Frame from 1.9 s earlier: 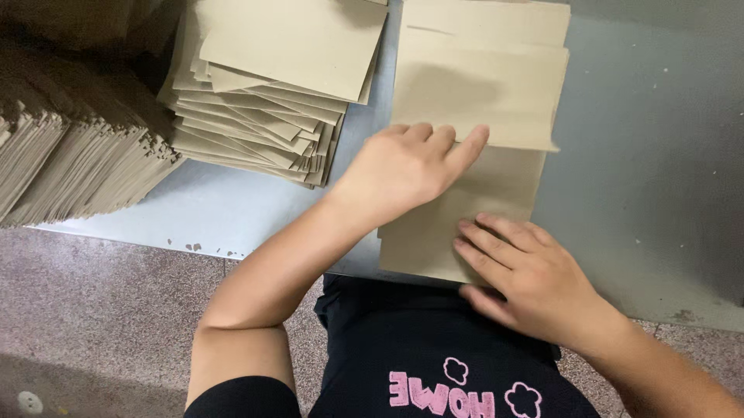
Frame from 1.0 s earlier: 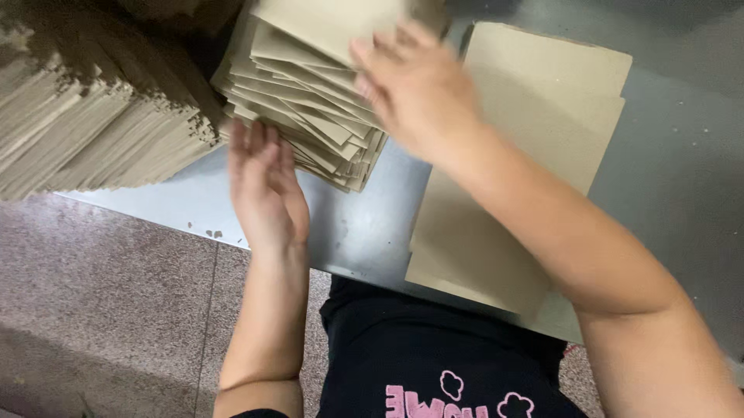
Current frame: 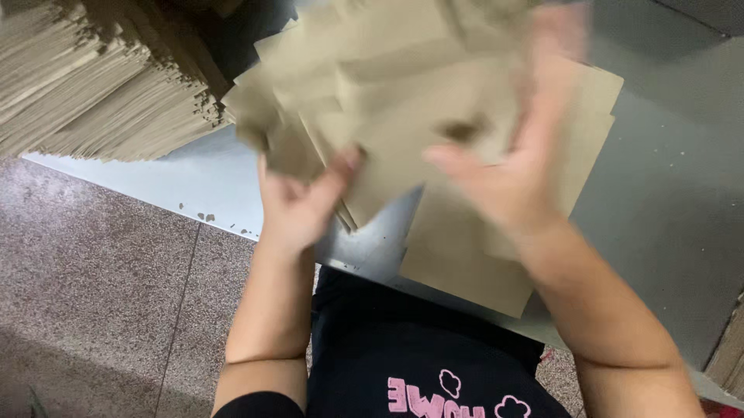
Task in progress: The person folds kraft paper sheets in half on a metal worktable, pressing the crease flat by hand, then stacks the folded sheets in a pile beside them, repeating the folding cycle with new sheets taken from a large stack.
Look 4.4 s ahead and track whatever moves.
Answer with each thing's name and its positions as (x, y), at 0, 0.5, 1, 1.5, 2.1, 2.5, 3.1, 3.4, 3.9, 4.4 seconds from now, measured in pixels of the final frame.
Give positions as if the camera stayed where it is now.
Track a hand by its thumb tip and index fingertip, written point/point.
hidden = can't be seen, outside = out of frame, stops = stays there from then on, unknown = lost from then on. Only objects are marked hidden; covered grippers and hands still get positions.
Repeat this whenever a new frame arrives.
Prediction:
bundle of folded kraft sheets: (389, 104) (515, 202) (503, 181) (524, 214) (521, 213) (527, 220) (531, 226) (536, 239) (562, 222) (556, 219)
left hand: (352, 164)/(328, 115) (477, 233)/(413, 96) (448, 255)/(386, 110) (436, 239)/(445, 241) (425, 231)/(438, 225) (485, 243)/(481, 222) (471, 272)/(456, 170) (470, 260)/(464, 177) (466, 236)/(470, 212) (431, 223)/(447, 198)
right hand: (428, 161)/(519, 51) (511, 230)/(627, 124) (457, 258)/(536, 158) (562, 287)/(592, 196) (583, 239)/(629, 182) (573, 248)/(584, 207) (595, 295)/(620, 197) (570, 262)/(619, 213) (414, 216)/(464, 220) (455, 228)/(497, 247)

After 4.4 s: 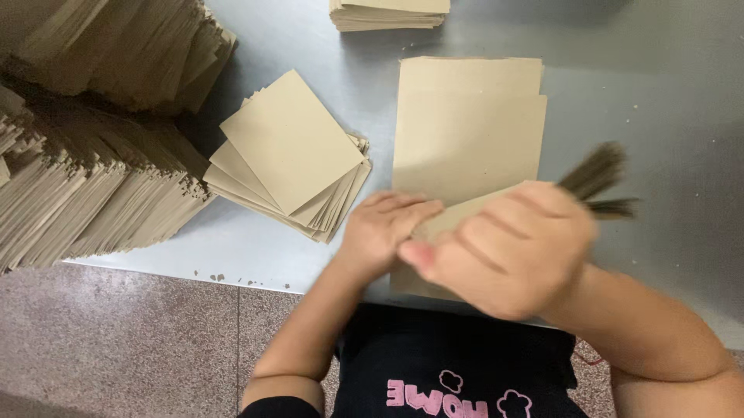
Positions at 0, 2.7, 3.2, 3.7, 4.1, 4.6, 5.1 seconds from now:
bundle of folded kraft sheets: (506, 207) (391, 12) stops
bundle of folded kraft sheets: (291, 153) (291, 153) (283, 169) (282, 191) (312, 204) (336, 222) (333, 199)
left hand: (423, 235)/(430, 208) outside (256, 213)/(240, 194) (283, 199)/(190, 179) (333, 252)/(190, 220) (376, 244)/(290, 202) (348, 276)/(252, 239)
right hand: (409, 238)/(451, 246) (436, 201)/(436, 168) (349, 196)/(307, 138) (335, 213)/(312, 133) (377, 198)/(347, 104) (348, 274)/(323, 217) (376, 213)/(365, 146)

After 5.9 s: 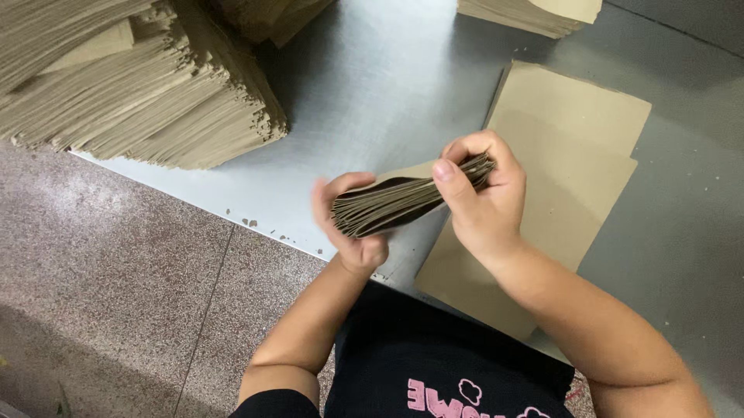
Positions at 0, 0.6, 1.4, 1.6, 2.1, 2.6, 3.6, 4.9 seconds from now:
bundle of folded kraft sheets: (409, 195) (523, 191) (557, 207) (524, 198) (528, 115) (532, 5) stops
kraft paper sheet: (532, 223) (532, 223) (532, 223) (532, 223) (532, 223) (626, 243) (636, 186) (534, 186)
kraft paper sheet: hidden hidden (714, 278) (714, 278) (714, 278) (514, 243) (680, 144) hidden
left hand: (377, 231)/(328, 182) (447, 247)/(414, 228) (471, 232)/(454, 185) (467, 207)/(457, 173) unknown
right hand: (436, 161)/(449, 158) (496, 201)/(527, 231) (555, 257)/(655, 127) (514, 217)/(557, 172) (690, 263)/(731, 247) (639, 262)/(688, 240) (605, 215)/(634, 192) (571, 215)/(605, 176)

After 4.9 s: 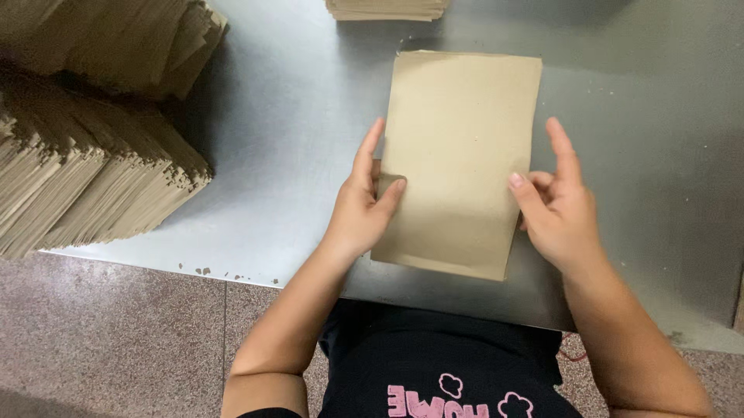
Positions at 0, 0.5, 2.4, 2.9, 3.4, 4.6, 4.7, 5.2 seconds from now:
kraft paper sheet: (457, 166) (459, 192) (456, 163) (294, 140) (274, 104) stops
left hand: (403, 184)/(377, 122) (386, 218)/(408, 186) (401, 225)/(427, 200) (306, 197)/(309, 187) (425, 266)/(424, 254) (402, 173)/(392, 136) (404, 158)/(402, 138) (414, 201)/(388, 150)
right hand: (519, 179)/(542, 132) (511, 229)/(502, 211) (614, 265)/(626, 228) unknown

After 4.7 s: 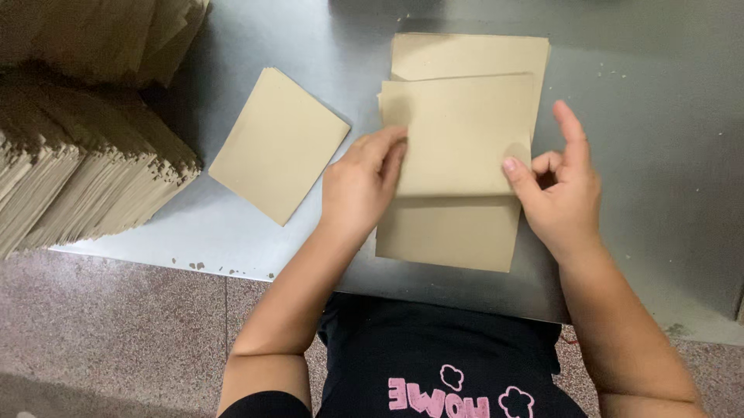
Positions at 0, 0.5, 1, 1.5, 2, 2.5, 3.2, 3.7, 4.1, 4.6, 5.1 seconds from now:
kraft paper sheet: (458, 137) (453, 143) (434, 139) (299, 144) stops
kraft paper sheet: (449, 232) (449, 232) (449, 232) (449, 232) (463, 146) (462, 145) (458, 168) (455, 152) (454, 151) (460, 146) (288, 143)
left hand: (403, 146)/(400, 125) (413, 191)/(385, 138) (392, 201)/(405, 176) (362, 242)/(354, 211) (412, 265)/(403, 251) (402, 262)/(406, 251) (401, 220)/(403, 202) (406, 164)/(405, 148) (412, 206)/(391, 152) (421, 216)/(444, 178) (282, 208)/(284, 176)
right hand: (509, 166)/(558, 113) (461, 230)/(460, 200) (457, 270)/(459, 254) (459, 273)/(457, 254) (462, 275)/(453, 251) (462, 270)/(453, 252) (508, 253)/(508, 221) (495, 184)/(535, 124) (443, 240)/(441, 210) (460, 278)/(460, 250) (464, 275)/(459, 250)

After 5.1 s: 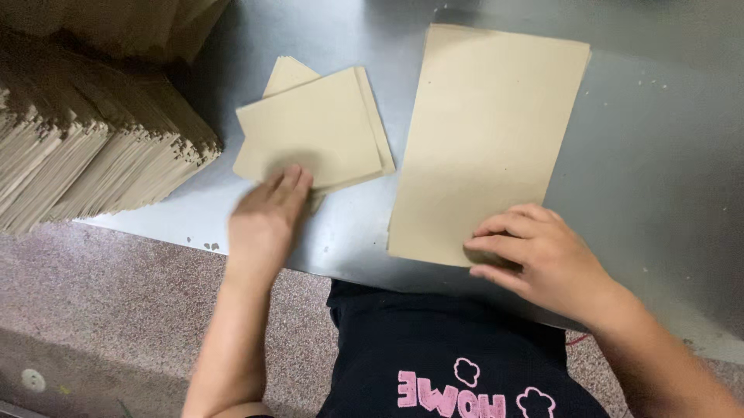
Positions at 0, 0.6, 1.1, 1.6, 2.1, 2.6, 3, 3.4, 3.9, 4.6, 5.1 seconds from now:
kraft paper sheet: (288, 73) (288, 73) (288, 73) (288, 73) (288, 73) (288, 73) (288, 73) (288, 73) (288, 73) (288, 73) (315, 72)
kraft paper sheet: (488, 149) (483, 217) (477, 156) (476, 158) (459, 155) (326, 135) (326, 135) (326, 135) (326, 135) (327, 168) (319, 144)
kraft paper sheet: hidden hidden (456, 235) (456, 235) (456, 235) (489, 158) (495, 147) (495, 139) (494, 140) (407, 103) (337, 140)
left hand: (296, 193)/(301, 162) (411, 202)/(424, 180) (426, 177)/(421, 151) (417, 205)/(403, 143) (394, 196)/(419, 172) (381, 264)/(402, 217) (416, 184)/(409, 166) (435, 140)/(432, 129) (410, 198)/(405, 140) (319, 216)/(329, 181) (320, 205)/(345, 170)
right hand: (474, 273)/(470, 249) (534, 269)/(527, 207) (524, 199)/(569, 136) (504, 244)/(503, 221) (465, 276)/(465, 251) (478, 293)/(479, 284) (532, 232)/(546, 164) (524, 183)/(561, 127) (509, 226)/(506, 204) (465, 178)/(453, 167) (401, 239)/(387, 202)

